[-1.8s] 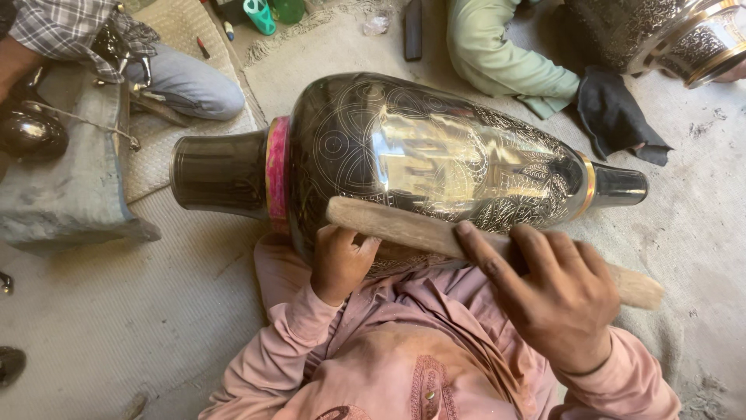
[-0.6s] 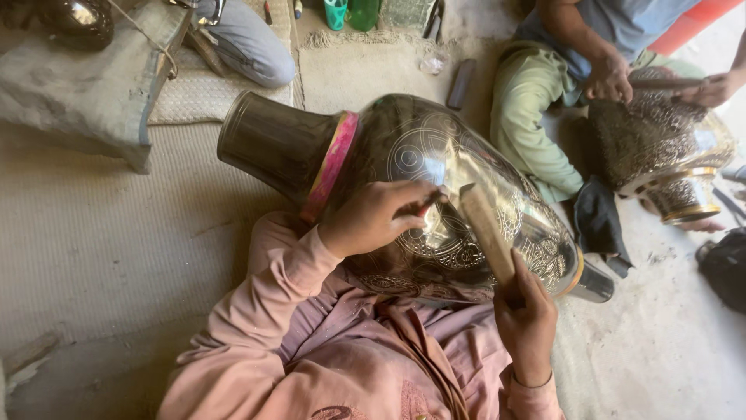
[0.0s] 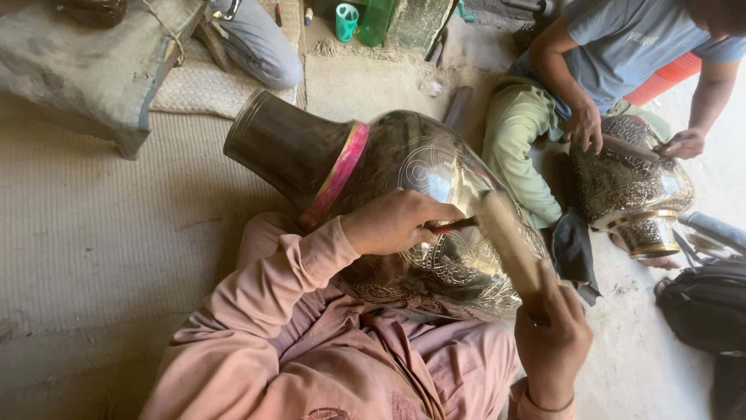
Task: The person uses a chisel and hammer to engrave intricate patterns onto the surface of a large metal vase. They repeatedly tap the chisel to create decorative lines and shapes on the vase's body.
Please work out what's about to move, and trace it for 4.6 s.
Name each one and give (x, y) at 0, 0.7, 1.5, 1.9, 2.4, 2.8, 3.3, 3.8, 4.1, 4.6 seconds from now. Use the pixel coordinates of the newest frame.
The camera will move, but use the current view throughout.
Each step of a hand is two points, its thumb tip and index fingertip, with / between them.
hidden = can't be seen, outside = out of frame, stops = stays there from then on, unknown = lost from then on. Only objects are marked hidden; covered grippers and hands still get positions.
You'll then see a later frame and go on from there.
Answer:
wooden mallet stick: (521, 264) (532, 240) (513, 242) (515, 255) (498, 245) (486, 269) (501, 273) (514, 293) (478, 301) (544, 257)
small red-banded chisel: (452, 226) (417, 211) (402, 224) (398, 226) (398, 229) (396, 234) (394, 241) (387, 248) (383, 252) (398, 223)
left hand: (442, 239)/(471, 215) (425, 234)/(430, 195) (414, 236)/(404, 220) (412, 239)/(402, 224) (409, 240)/(398, 230) (402, 245)/(394, 234) (409, 244)/(399, 234) (402, 251)/(393, 241) (401, 255)/(390, 249) (419, 229)/(402, 221)
right hand: (537, 297)/(545, 264) (550, 241)/(534, 213) (525, 242)/(493, 209) (522, 244)/(484, 213) (528, 259)/(488, 216) (483, 261)/(456, 229) (508, 270)/(476, 229) (488, 285)/(463, 242) (466, 299)/(439, 281) (556, 260)/(523, 216)

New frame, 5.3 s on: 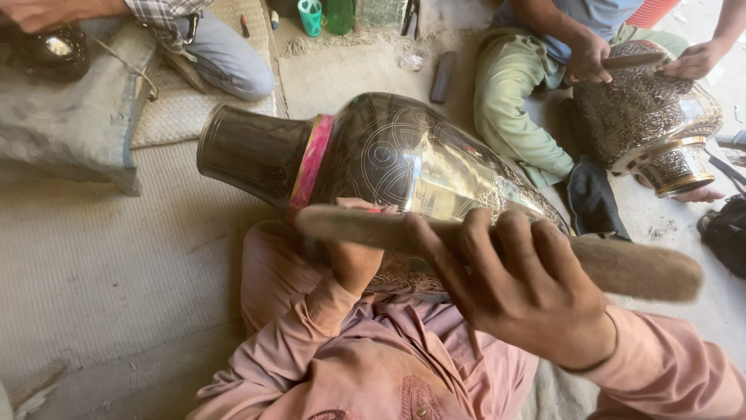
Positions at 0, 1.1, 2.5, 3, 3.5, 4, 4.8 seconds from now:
wooden mallet stick: (499, 249) (489, 224) (547, 217) (537, 197) (538, 220) (541, 214) (510, 219)
small red-banded chisel: (372, 211) hidden (404, 195) (419, 189) (415, 196) (432, 197) (413, 202)
left hand: (393, 213)/(382, 212) (398, 208)/(386, 199) (418, 207)/(404, 194) (427, 210)/(423, 185) (427, 210)/(420, 188) (436, 218)/(434, 198) (425, 218)/(421, 195)
right hand: (458, 247)/(428, 217) (469, 226)/(439, 178) (544, 204)/(509, 163) (562, 203)/(547, 163) (549, 218)/(514, 183) (558, 220)/(549, 186) (520, 235)/(529, 215)

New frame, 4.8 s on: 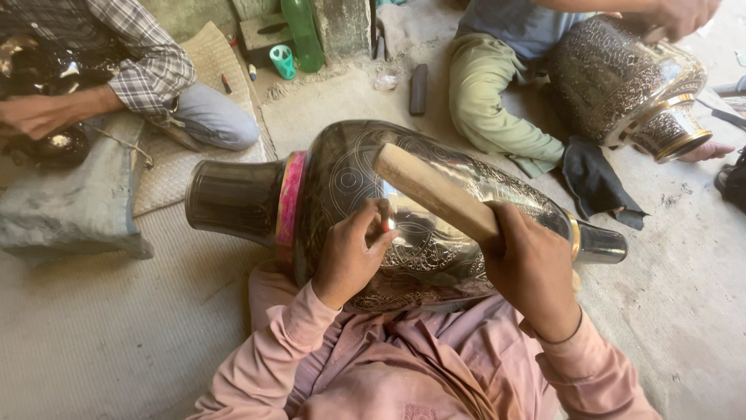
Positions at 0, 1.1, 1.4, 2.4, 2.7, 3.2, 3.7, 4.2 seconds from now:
wooden mallet stick: (476, 219) (501, 232) (489, 230) (487, 259) (495, 280) (483, 287) (486, 292) (488, 300)
small red-banded chisel: (384, 219) (423, 224) (416, 223) (428, 239) (432, 253) (430, 257) (428, 260) (424, 267)
left hand: (398, 232)/(390, 211) (418, 244)/(432, 217) (416, 245)/(428, 208) (414, 258)/(434, 236) (413, 266)/(438, 254) (407, 266)/(438, 256) (405, 269)/(440, 258) (405, 273)/(438, 269)
right hand: (490, 233)/(492, 212) (493, 259)/(502, 239) (506, 253)/(507, 230) (486, 282)/(496, 265) (473, 295)/(488, 286) (464, 306)/(479, 293) (462, 304)/(478, 302) (457, 306)/(472, 297)

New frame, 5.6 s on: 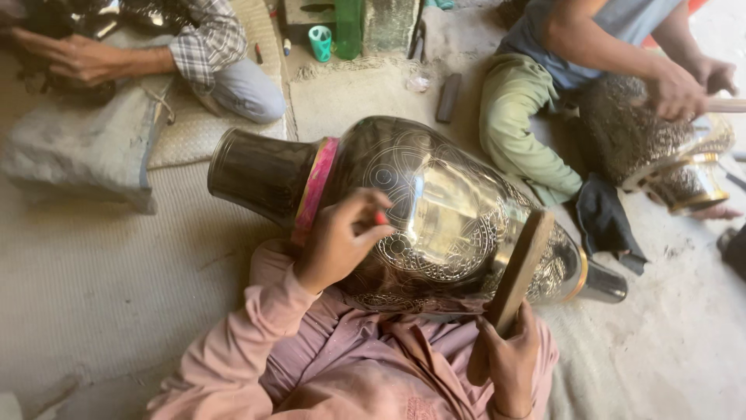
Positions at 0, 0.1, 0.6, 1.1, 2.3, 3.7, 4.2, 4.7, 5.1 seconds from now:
wooden mallet stick: (511, 292) (514, 293) (510, 283) (499, 286) (524, 280) (529, 266) (510, 263) (524, 277) (508, 281)
small red-banded chisel: (380, 217) (412, 222) (450, 235) (451, 241) (440, 236) (441, 226) (445, 228) (445, 238) (446, 245)
left hand: (392, 229)/(387, 207) (417, 240)/(422, 211) (433, 256)/(466, 225) (430, 261)/(459, 239) (427, 257)/(446, 238) (432, 239)/(457, 210) (433, 248)/(458, 217) (430, 258)/(457, 233) (426, 262)/(458, 239)
right hand: (478, 323)/(510, 296) (482, 324)/(513, 297) (485, 321)/(522, 294) (487, 323)/(516, 293) (510, 314)/(542, 282) (509, 299)/(547, 269) (517, 300)/(530, 265) (506, 309)/(537, 278) (498, 312)/(526, 285)

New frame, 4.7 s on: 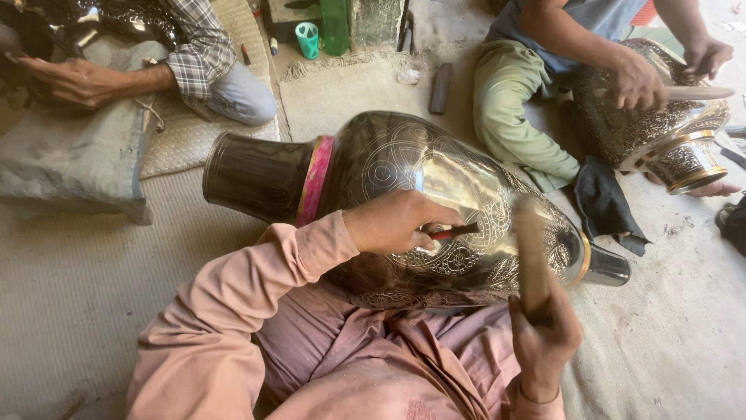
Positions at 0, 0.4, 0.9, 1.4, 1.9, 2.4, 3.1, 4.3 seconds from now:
wooden mallet stick: (533, 266) (517, 271) (537, 286) (514, 274) (529, 225) (516, 242) (545, 245) (499, 234)
small red-banded chisel: (451, 232) (452, 238) (451, 248) (430, 208) (426, 204) (448, 219) (446, 228) (417, 208)
left hand: (437, 253)/(463, 225) (433, 258)/(464, 232) (429, 260)/(467, 242) (431, 229)/(441, 193) (431, 228)/(436, 192) (434, 241)/(460, 209) (432, 247)/(461, 218) (422, 229)/(422, 195)
right hand: (516, 299)/(547, 266) (507, 302)/(535, 274) (501, 306)/(529, 292) (492, 310)/(522, 277) (536, 254)/(555, 225) (532, 278)/(543, 245) (517, 279)/(541, 249) (521, 254)/(506, 214)

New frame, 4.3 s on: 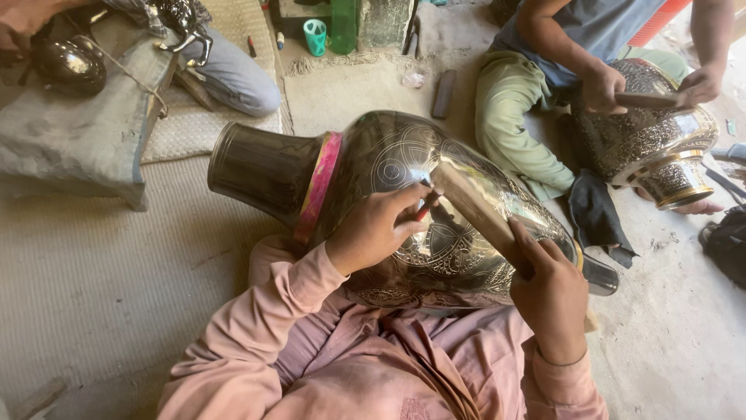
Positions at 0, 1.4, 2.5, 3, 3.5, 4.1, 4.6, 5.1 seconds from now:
wooden mallet stick: (504, 237) (524, 237) (499, 290) (506, 288) (506, 281) (498, 290) (499, 297) (481, 307)
small red-banded chisel: (427, 207) (437, 212) (464, 248) (463, 251) (459, 240) (458, 249) (454, 260) (443, 277)
left hand: (431, 227)/(432, 194) (432, 234)/(442, 207) (436, 261)/(473, 248) (437, 261)/(474, 250) (438, 257)/(466, 239) (433, 262)/(469, 246) (428, 266)/(467, 260) (421, 274)/(458, 279)
right hand: (523, 257)/(512, 217) (543, 253)/(541, 225) (461, 310)/(479, 303) (471, 307)/(492, 299) (486, 303)/(500, 295) (480, 310)/(493, 299) (472, 305)/(488, 303) (462, 309)/(476, 307)

